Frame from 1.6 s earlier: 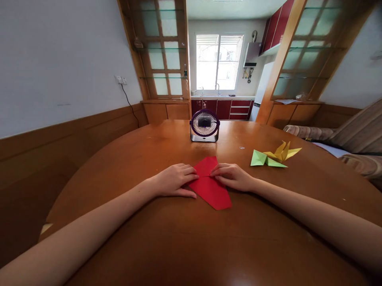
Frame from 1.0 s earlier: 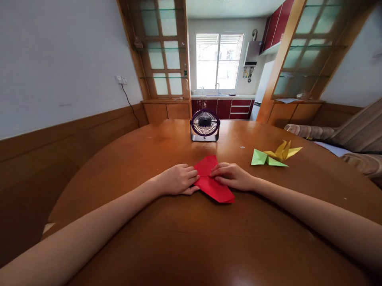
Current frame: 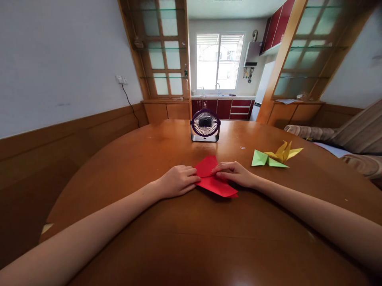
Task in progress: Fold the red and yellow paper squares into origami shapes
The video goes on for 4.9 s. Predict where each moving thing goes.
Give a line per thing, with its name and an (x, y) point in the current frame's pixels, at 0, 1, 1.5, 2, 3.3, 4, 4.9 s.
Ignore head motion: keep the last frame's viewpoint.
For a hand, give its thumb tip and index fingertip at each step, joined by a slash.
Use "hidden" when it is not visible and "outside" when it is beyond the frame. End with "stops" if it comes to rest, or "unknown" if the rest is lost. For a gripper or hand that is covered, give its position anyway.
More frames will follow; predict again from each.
red origami paper: (209, 177) (199, 185) (203, 184) stops
left hand: (198, 184)/(200, 182) (185, 173)/(196, 177) (197, 201)/(204, 180) (195, 191)/(204, 187) (197, 190)/(206, 181) (198, 181)/(201, 182) (196, 178)/(192, 176)
right hand: (217, 174)/(211, 176) (219, 194)/(208, 178) (220, 196)/(210, 177) (221, 189)/(213, 183) (225, 185)/(227, 184) (223, 178)/(229, 181) (221, 177)/(228, 178)

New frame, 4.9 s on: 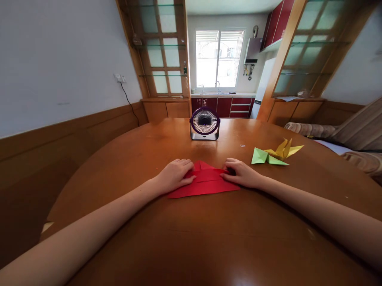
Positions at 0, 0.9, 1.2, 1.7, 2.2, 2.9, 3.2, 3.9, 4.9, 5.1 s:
red origami paper: (204, 181) (208, 179) (208, 178) (207, 178) (202, 180) (199, 180) (199, 180) (200, 180) (201, 172) (203, 174)
left hand: (196, 176)/(192, 174) (209, 202)/(219, 179) (210, 200)/(218, 179) (209, 199)/(218, 179) (189, 183)/(183, 192) (175, 187)/(178, 171) (184, 174)/(185, 165) (195, 173)/(190, 169) (193, 173)/(194, 163) (193, 169)/(194, 162)
right hand: (221, 175)/(228, 176) (223, 171)/(227, 172) (225, 174)/(214, 169) (221, 188)/(215, 169) (221, 193)/(210, 175) unknown

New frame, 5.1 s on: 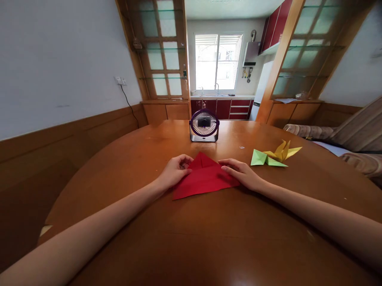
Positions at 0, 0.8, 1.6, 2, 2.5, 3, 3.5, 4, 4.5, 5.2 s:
red origami paper: (203, 176) (205, 172) (204, 170) (203, 169) (203, 168) (201, 167) (201, 166) (201, 166) (204, 168) (203, 173)
left hand: (193, 171)/(193, 164) (190, 174)/(194, 176) (203, 182)/(207, 175) (205, 187)/(214, 179) (207, 187)/(216, 185) (220, 195)/(223, 181) (230, 196)/(227, 176) (228, 195)/(225, 177) (209, 190)/(215, 184) (191, 171)/(191, 175)
right hand: (222, 169)/(217, 163) (227, 171)/(223, 173) (225, 181)/(217, 182) (227, 179)/(223, 179) (225, 176)/(229, 177) (224, 174)/(228, 175) (227, 166)/(227, 165) (228, 167)/(227, 166) (226, 177)/(223, 179) (223, 180)/(223, 181)

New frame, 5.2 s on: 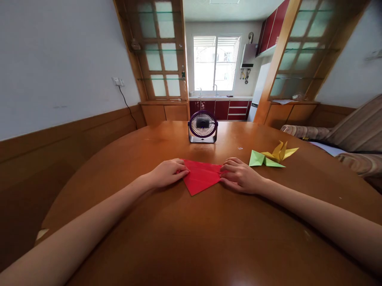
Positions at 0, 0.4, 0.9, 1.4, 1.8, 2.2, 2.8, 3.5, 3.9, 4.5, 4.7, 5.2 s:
left hand: (189, 172)/(189, 177) (188, 171)/(189, 175) (191, 175)/(194, 177) (189, 198)/(197, 184) (188, 190)/(193, 188) (189, 182)/(185, 186) (190, 183)/(183, 182) (187, 186)/(183, 182) (189, 186)/(184, 181) (195, 184)/(186, 177) (192, 184)/(186, 172) (193, 185)/(186, 172)
right hand: (222, 181)/(222, 182) (222, 178)/(221, 177) (216, 166)/(220, 167) (207, 180)/(201, 181) (206, 185)/(201, 184) (198, 187)/(203, 186) (201, 187)/(193, 189) (199, 195)/(191, 189) (208, 193)/(201, 193) (210, 178)/(207, 184) (223, 156)/(217, 154) (219, 162)/(216, 153)

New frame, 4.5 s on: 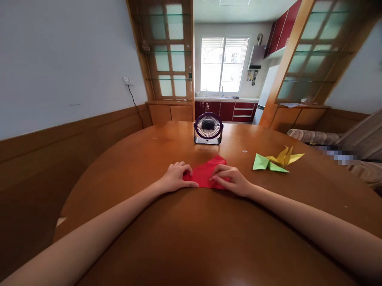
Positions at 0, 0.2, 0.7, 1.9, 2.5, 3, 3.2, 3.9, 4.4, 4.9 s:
red origami paper: (205, 173) (210, 175) (210, 175) (208, 179) (209, 181) (210, 181) (214, 180) (215, 179) (211, 181) (209, 180)
left hand: (199, 184)/(191, 177) (197, 184)/(190, 171) (197, 185)/(191, 172) (187, 175)/(188, 176) (181, 178)/(188, 184) (196, 175)/(197, 175) (216, 180)/(212, 169) (224, 185)/(217, 167) (208, 184)/(206, 171) (187, 175)/(189, 177)
right hand: (215, 179)/(212, 185) (227, 158)/(222, 155) (223, 164)/(220, 155) (223, 169)/(223, 169) (232, 174)/(221, 172) (230, 173)/(222, 173) (230, 174)/(221, 172) (223, 176)/(218, 172) (228, 174)/(225, 173) (228, 173)/(228, 174)

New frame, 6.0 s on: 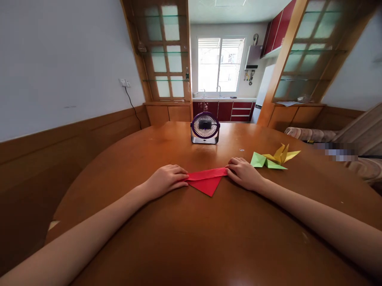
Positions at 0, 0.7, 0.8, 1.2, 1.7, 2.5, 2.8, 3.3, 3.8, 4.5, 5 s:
red origami paper: (207, 180) (200, 167) (199, 170) (200, 171) (198, 168) (196, 168) (196, 169) stops
left hand: (188, 185)/(190, 180) (181, 168)/(185, 166) (181, 169)/(184, 165) (188, 172)/(191, 165) (215, 191)/(219, 176) (216, 192)/(219, 176) (215, 192)/(219, 176) (217, 191)/(217, 174) (219, 183)/(219, 172) (228, 192)/(223, 173) (217, 181)/(215, 170)
right hand: (226, 169)/(226, 173) (222, 171)/(227, 175) (223, 172)/(228, 176) (223, 171)/(228, 176) (225, 166)/(225, 171) (225, 167)/(219, 163) (224, 177)/(217, 174) (229, 189)/(217, 177) (230, 186)/(221, 182) (232, 182)/(225, 183) (232, 182)/(227, 183)

